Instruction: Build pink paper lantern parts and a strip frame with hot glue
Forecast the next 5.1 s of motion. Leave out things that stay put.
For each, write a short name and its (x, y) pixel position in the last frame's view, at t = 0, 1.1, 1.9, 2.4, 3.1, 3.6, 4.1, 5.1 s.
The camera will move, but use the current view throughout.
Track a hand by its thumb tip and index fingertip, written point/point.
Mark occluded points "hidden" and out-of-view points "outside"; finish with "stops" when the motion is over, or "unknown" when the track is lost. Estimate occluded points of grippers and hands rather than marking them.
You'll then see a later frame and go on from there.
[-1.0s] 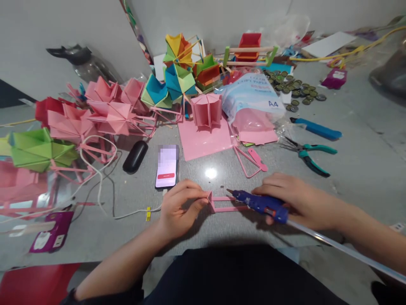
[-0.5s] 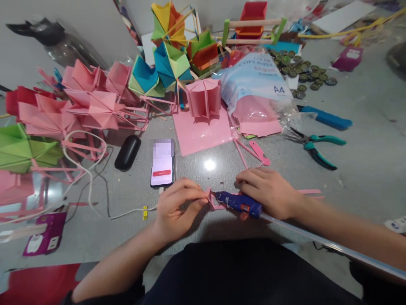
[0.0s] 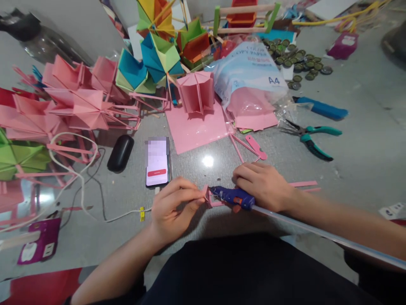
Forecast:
blue hot glue gun: (235, 197) (234, 197) (340, 181) (358, 169) (382, 153) stops
long pink paper strip frame: (217, 198) (218, 199) (256, 201) (256, 204) (253, 203) (249, 197) (251, 194) (252, 193)
right hand: (229, 198)/(238, 189) (231, 199)/(242, 192) (330, 182)/(326, 167) unknown

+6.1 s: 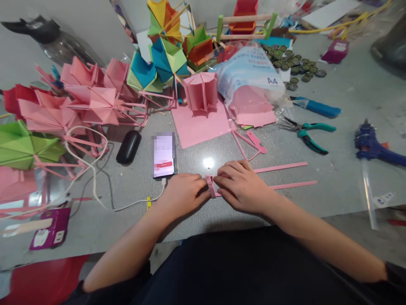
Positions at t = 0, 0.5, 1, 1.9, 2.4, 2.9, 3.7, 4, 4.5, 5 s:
long pink paper strip frame: (251, 181) (250, 181) (251, 182) (251, 182) (254, 181) (253, 183) (252, 181) (253, 181) (253, 187) (243, 185)
left hand: (214, 191)/(205, 192) (215, 191)/(206, 191) (215, 193)/(205, 192) (208, 187)/(206, 192) (208, 179)/(212, 176) (186, 161)/(176, 170) (172, 156)/(178, 168) (170, 160)/(177, 172) (178, 154)/(176, 170) (190, 167)/(198, 161)
right hand: (218, 188)/(215, 184) (218, 190)/(215, 184) (216, 191)/(215, 183) (218, 186)/(216, 183) (243, 183)/(239, 186) (245, 180)/(241, 183) (241, 183)/(237, 186) (238, 184)/(237, 187) (234, 186)/(232, 189) (215, 175)/(209, 172)

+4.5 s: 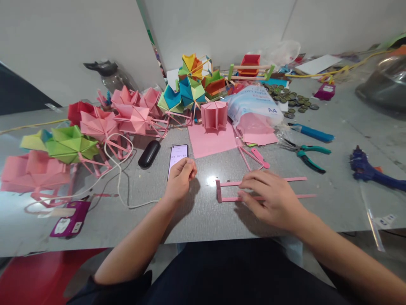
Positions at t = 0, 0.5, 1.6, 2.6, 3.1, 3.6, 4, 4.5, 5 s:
long pink paper strip frame: (256, 191) (248, 189) (236, 190) (239, 197) (243, 192) (242, 190) (243, 190) (242, 192) (246, 169)
left hand: (195, 158)/(191, 173) (202, 173)/(209, 168) (217, 191)/(219, 190) (212, 180)/(212, 187) (211, 179)/(212, 183) (211, 178)/(208, 189) (217, 187)/(213, 186) (220, 189)/(215, 186) (208, 177)/(208, 178)
right hand: (240, 189)/(239, 192) (224, 179)/(218, 177) (219, 189)/(216, 188) (224, 188)/(219, 192) (225, 184)/(222, 186) (223, 183)/(223, 185) (225, 183)/(223, 184) (223, 185)/(220, 187) (230, 211)/(224, 216)

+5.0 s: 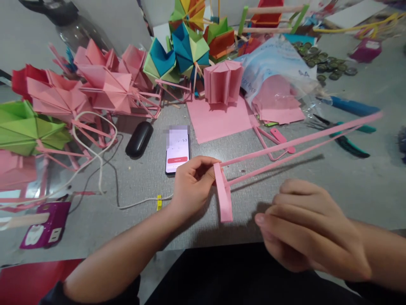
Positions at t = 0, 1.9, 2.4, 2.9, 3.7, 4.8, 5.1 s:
long pink paper strip frame: (279, 157) (294, 231) (293, 225) (291, 215) (292, 183) (276, 124) (270, 115)
right hand: (261, 218)/(254, 229) (240, 203)/(241, 204) (241, 195)/(240, 195) (240, 189)/(239, 193) (234, 185)/(235, 186) (237, 167)/(236, 177) (239, 167)/(241, 176)

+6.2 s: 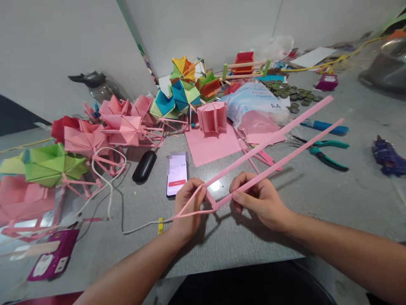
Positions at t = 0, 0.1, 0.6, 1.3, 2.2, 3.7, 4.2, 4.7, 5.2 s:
long pink paper strip frame: (255, 166) (257, 167) (243, 160) (220, 159) (229, 166) (251, 199) (253, 200) (255, 197) (253, 201)
pink paper triangle: (256, 158) (256, 158) (255, 158) (314, 110) (302, 109) (291, 178) (280, 189) (274, 196) (278, 199)
left hand: (209, 184)/(205, 197) (209, 185)/(205, 198) (196, 183)/(194, 196) (183, 181)/(182, 186) (186, 180)/(181, 194) (223, 197)/(215, 209) (196, 193)/(197, 189) (267, 232)/(264, 200) (275, 249)/(265, 201)
right hand: (229, 195)/(235, 196) (227, 198)/(234, 198) (252, 168)/(254, 169) (315, 113)/(305, 132) (309, 119)/(302, 130) (306, 189)/(299, 197) (291, 202)/(290, 204) (283, 203)/(282, 209) (283, 206)/(275, 206)

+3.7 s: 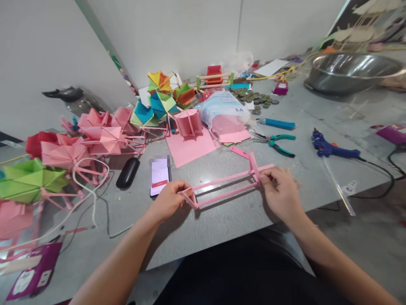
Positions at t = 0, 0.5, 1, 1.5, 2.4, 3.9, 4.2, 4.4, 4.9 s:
blue hot glue gun: (327, 147) (327, 147) (327, 147) (327, 147) (327, 147) (327, 147) (327, 146) (318, 143) (318, 143)
pink paper triangle: (254, 169) (246, 179) (242, 184) (245, 187) (246, 185) (242, 184) stops
left hand: (197, 190)/(192, 201) (172, 189)/(174, 185) (238, 216)/(235, 189) (246, 228)/(236, 191) (253, 223)/(234, 186) (246, 226)/(240, 188) (244, 223)/(240, 190) (245, 223)/(240, 189) (242, 218)/(239, 193)
right hand: (262, 175)/(260, 182) (253, 187)/(254, 189) (248, 189)/(248, 195) (248, 191)/(243, 193) (250, 193)/(248, 194) (313, 158)/(312, 152) (331, 152)/(325, 140) (278, 166)/(273, 158) (239, 179)/(237, 184)

